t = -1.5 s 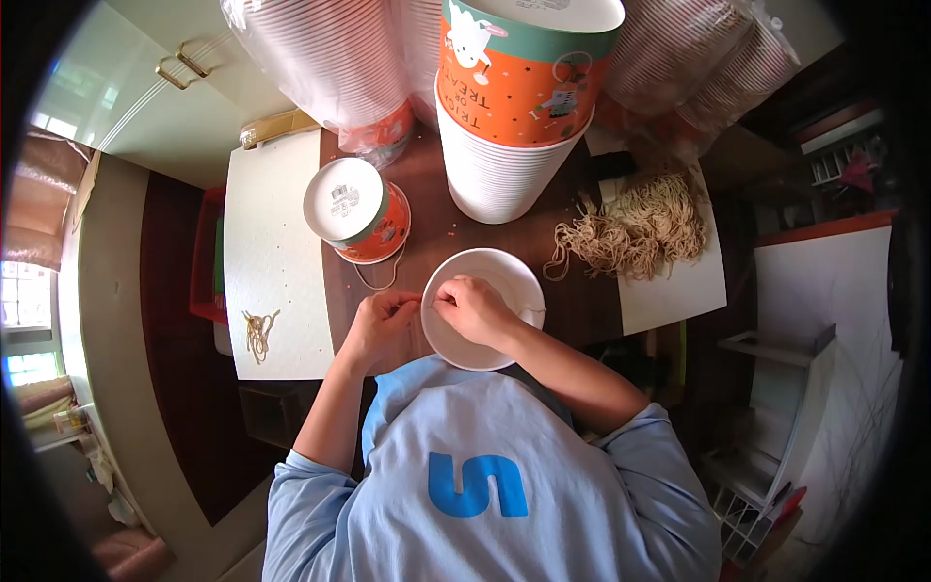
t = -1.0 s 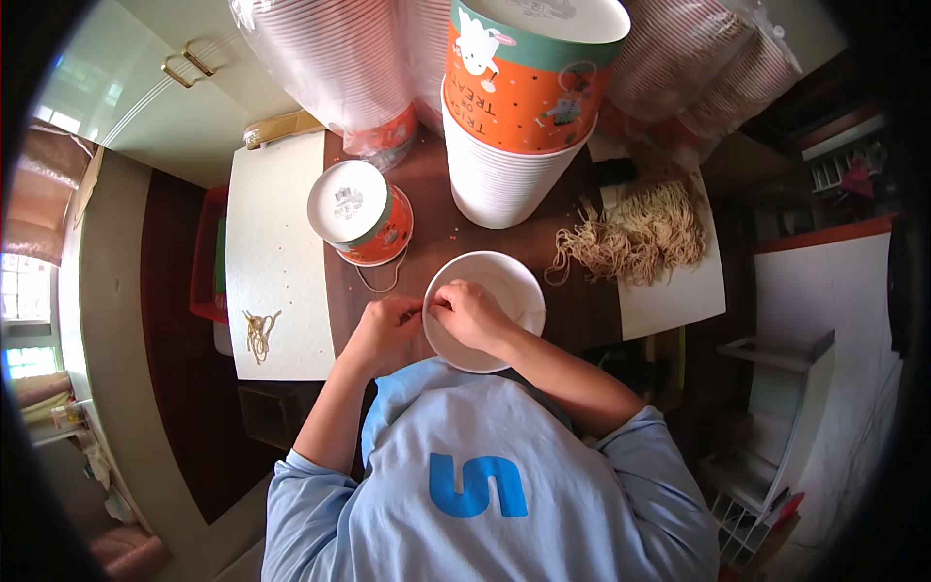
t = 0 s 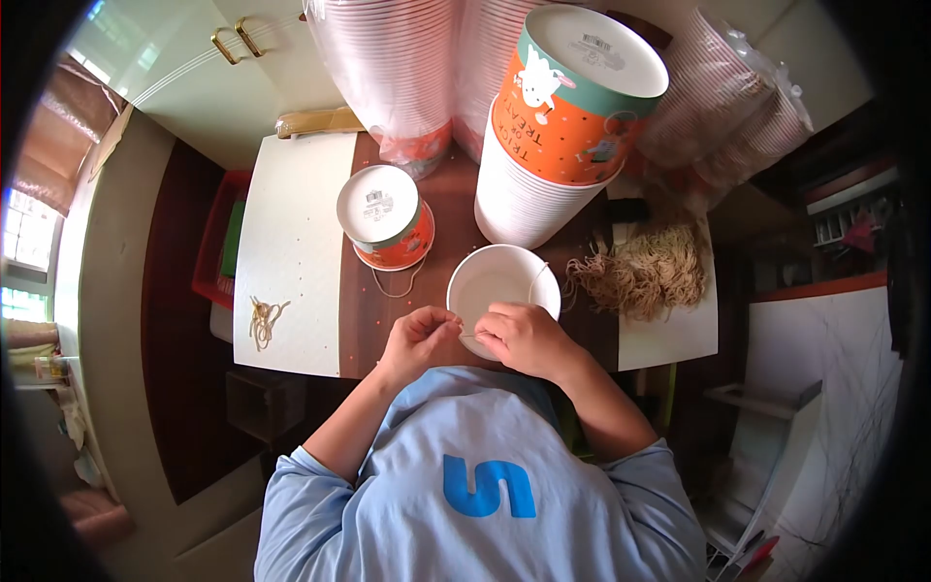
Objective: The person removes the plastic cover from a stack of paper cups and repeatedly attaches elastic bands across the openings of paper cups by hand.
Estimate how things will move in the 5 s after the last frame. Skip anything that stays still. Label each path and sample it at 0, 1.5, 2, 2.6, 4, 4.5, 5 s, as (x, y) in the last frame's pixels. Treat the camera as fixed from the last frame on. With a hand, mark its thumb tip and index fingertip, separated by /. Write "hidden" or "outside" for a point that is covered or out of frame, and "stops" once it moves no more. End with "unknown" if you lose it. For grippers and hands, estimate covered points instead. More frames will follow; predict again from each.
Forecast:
orange printed paper cup: (503, 298) (466, 283) (460, 282) (457, 281) (459, 279) (457, 283) (458, 288)
tan elastic band: (467, 332) (449, 339) (453, 338) (453, 335) stops
left hand: (453, 329)/(458, 326) (448, 347)/(446, 344) (452, 348)/(449, 346) (450, 348)/(446, 346) (446, 346)/(446, 344) (442, 347)/(442, 346) (452, 356)/(447, 355)
right hand: (482, 341)/(487, 337) (468, 354)/(470, 352) (463, 349)/(456, 342) (462, 339)/(452, 341) (466, 340)/(458, 339) (466, 345)/(466, 342) (457, 359)/(460, 350)

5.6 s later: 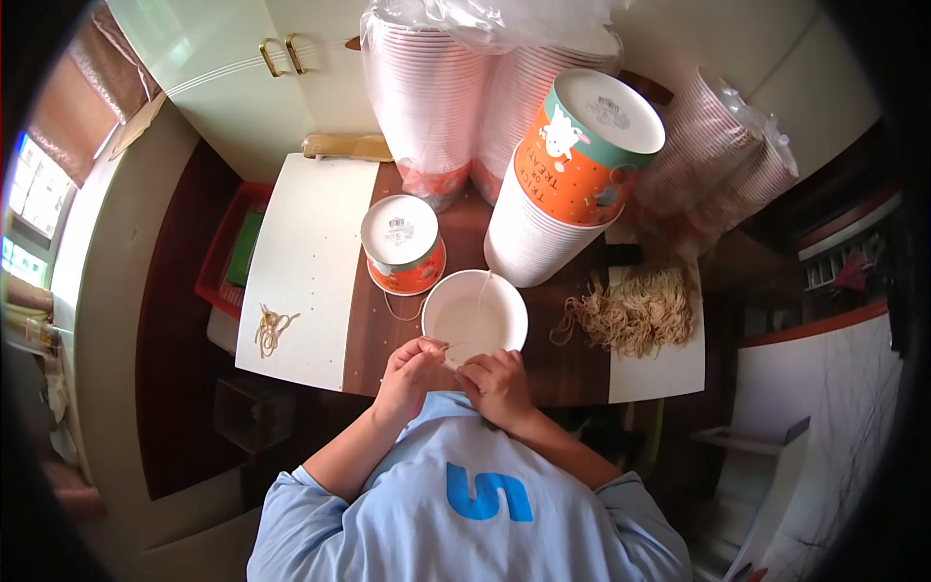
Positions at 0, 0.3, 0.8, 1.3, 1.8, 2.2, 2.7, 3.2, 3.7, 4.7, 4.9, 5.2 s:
orange printed paper cup: (474, 320) (480, 324) (449, 302) (386, 228) (411, 242) stops
orange printed paper cup: (588, 145) (588, 145) (588, 145) (588, 145) (588, 145) (588, 145) (605, 123) (714, 278) (501, 335) (497, 341) stops
left hand: (437, 354)/(438, 357) (437, 360)/(436, 366) (371, 333)/(391, 321) (369, 280)/(326, 216) (401, 280)/(367, 236) (401, 340)/(388, 312) (449, 347)/(451, 321) (473, 342)/(473, 316) (457, 345)/(454, 314) (459, 354)/(447, 330) stops
right hand: (463, 380)/(465, 375) (482, 351)/(494, 327) (516, 321)/(507, 290) (440, 256)/(431, 209) (448, 272)/(449, 231) (562, 224)/(582, 193) (635, 133)/(653, 115) (788, 286)/(787, 259) (546, 331)/(545, 319) (615, 562)/(567, 520) outside outside

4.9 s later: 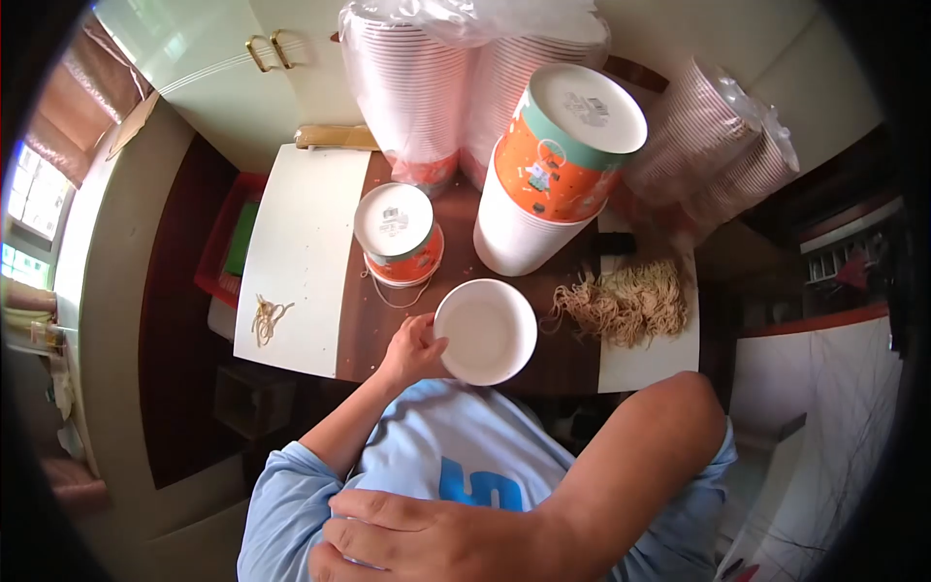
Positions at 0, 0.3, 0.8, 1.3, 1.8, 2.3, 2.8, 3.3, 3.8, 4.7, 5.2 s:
tan elastic band: hidden hidden hidden hidden hidden hidden hidden (599, 283) (670, 268) (633, 326) (549, 334)
left hand: (446, 342)/(435, 319) (443, 339)/(434, 320) (432, 339)/(424, 320) (433, 336)/(426, 319) (414, 354)/(407, 338) (427, 348)/(425, 334) (467, 342)/(469, 324) (492, 345)/(496, 331) (582, 328)/(582, 295) (606, 346)/(606, 337) (506, 366)/(505, 368)
right hand: outside/(376, 580) outside (577, 337)/(583, 334) (360, 517)/(350, 494) (496, 374)/(498, 360) (559, 303)/(556, 302) (562, 303)/(560, 297) (612, 278)/(611, 279) (704, 264)/(693, 264) (672, 297)/(668, 299) (639, 317)/(632, 316)

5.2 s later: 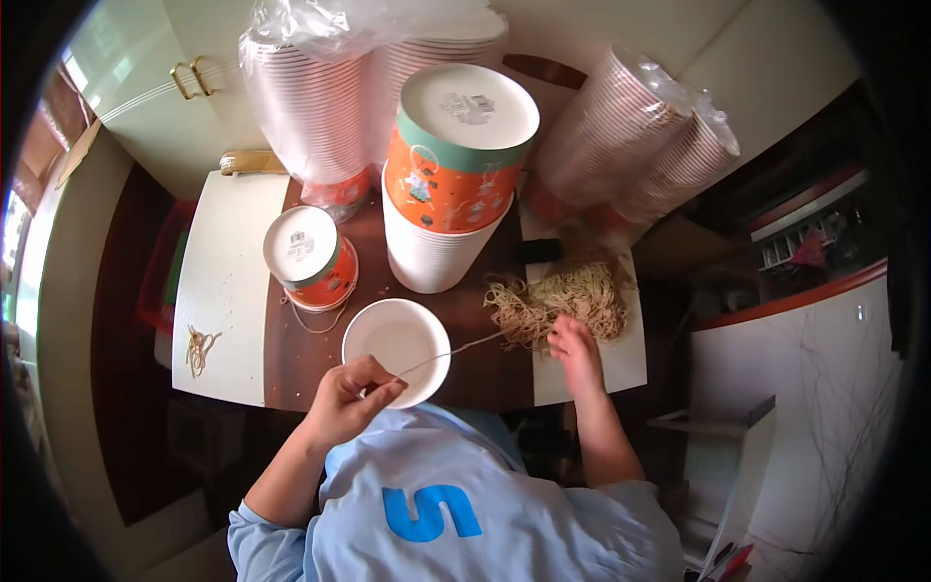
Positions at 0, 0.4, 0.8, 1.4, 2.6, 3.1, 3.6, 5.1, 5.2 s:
orange printed paper cup: (396, 352) (396, 352) (396, 352) (396, 352) (396, 352) (397, 350) (396, 351) (420, 362) (420, 363)
tan elastic band: (448, 354) (411, 365) (410, 374) (437, 385) (416, 371) (430, 383) (453, 381) (390, 343) (388, 341)
left hand: (403, 390)/(403, 392) (386, 396)/(384, 399) (395, 400)/(397, 399) (445, 405)/(440, 404) (404, 368)/(416, 381) (423, 388)/(425, 389) (450, 390)/(446, 390) (365, 357)/(364, 350) (361, 352)/(363, 348)
right hand: (563, 326)/(557, 325) (466, 442)/(468, 445) (470, 438)/(473, 446) (448, 400)/(439, 361) (423, 375)/(422, 367) (434, 386)/(433, 380) (459, 383)/(459, 377) (388, 346)/(393, 347) (388, 343)/(392, 344)

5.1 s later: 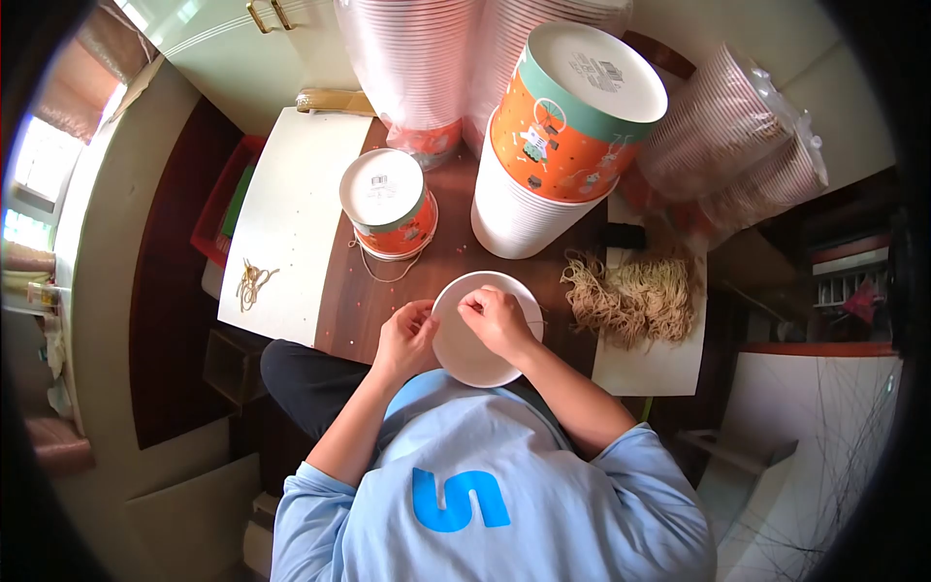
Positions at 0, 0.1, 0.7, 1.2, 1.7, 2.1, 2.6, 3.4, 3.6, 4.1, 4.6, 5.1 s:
orange printed paper cup: (486, 329) (486, 329) (486, 328) (486, 328) (495, 307) (499, 306) (510, 293) (502, 293) (499, 290) (497, 289) (492, 291) (440, 292)
tan elastic band: (464, 306) (463, 303) (453, 300) (450, 295) (451, 300) (450, 345) (463, 338) (466, 350) (468, 347) (462, 347) (456, 348) (454, 356)
left hand: (435, 315)/(434, 308) (431, 310)/(433, 305) (428, 298)/(435, 297) (431, 296)/(437, 291) (432, 303)/(437, 305) (435, 351)/(440, 356) (459, 361)/(460, 359) (457, 361)/(462, 338) (458, 357)/(465, 337) (459, 355)/(459, 350) (448, 358)/(449, 348) (452, 363)/(452, 368)
right hand: (462, 308)/(466, 309) (462, 305)/(465, 307) (456, 299)/(461, 301) (453, 297)/(457, 298) (460, 302)/(460, 293) (476, 389)/(472, 383) (470, 359)/(471, 358) (470, 367)/(470, 363) (468, 367)/(470, 363) (476, 358)/(479, 354) (467, 362)/(467, 359) (461, 355)/(458, 353)

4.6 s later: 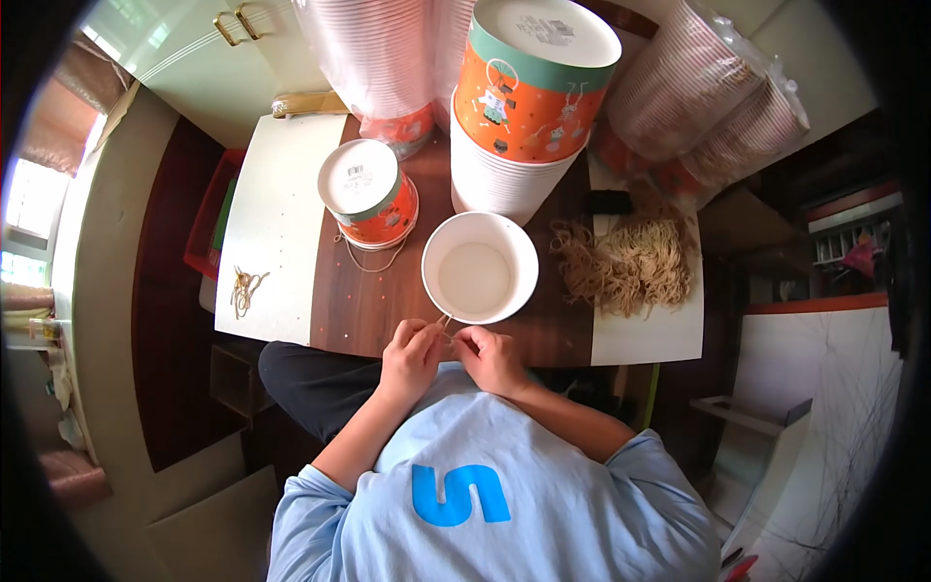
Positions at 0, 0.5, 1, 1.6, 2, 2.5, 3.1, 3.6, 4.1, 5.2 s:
orange printed paper cup: (479, 268) (427, 276) (417, 280) (419, 276) (420, 279) (422, 279) (421, 285) (415, 286) (427, 313) (461, 316)
tan elastic band: (445, 326) (446, 336) (437, 340) (437, 339) (439, 340) (436, 338) (439, 342) (437, 353) (457, 369) (445, 330)
left hand: (439, 337)/(438, 326) (444, 342)/(445, 348) (437, 346)/(440, 349) (440, 352)/(432, 345) (439, 352)/(438, 346) (427, 343)/(427, 344) (429, 348)/(429, 351) (439, 375)/(440, 374) (430, 397)/(432, 392) (410, 338)/(414, 356)
right hand: (458, 340)/(459, 337) (453, 333)/(450, 333) (445, 342)/(437, 341) (449, 341)/(440, 339) (450, 337)/(440, 338) (452, 336)/(444, 332) (459, 330)/(462, 324) (452, 363)/(445, 349) (480, 353)/(476, 349) (477, 315)/(478, 309)

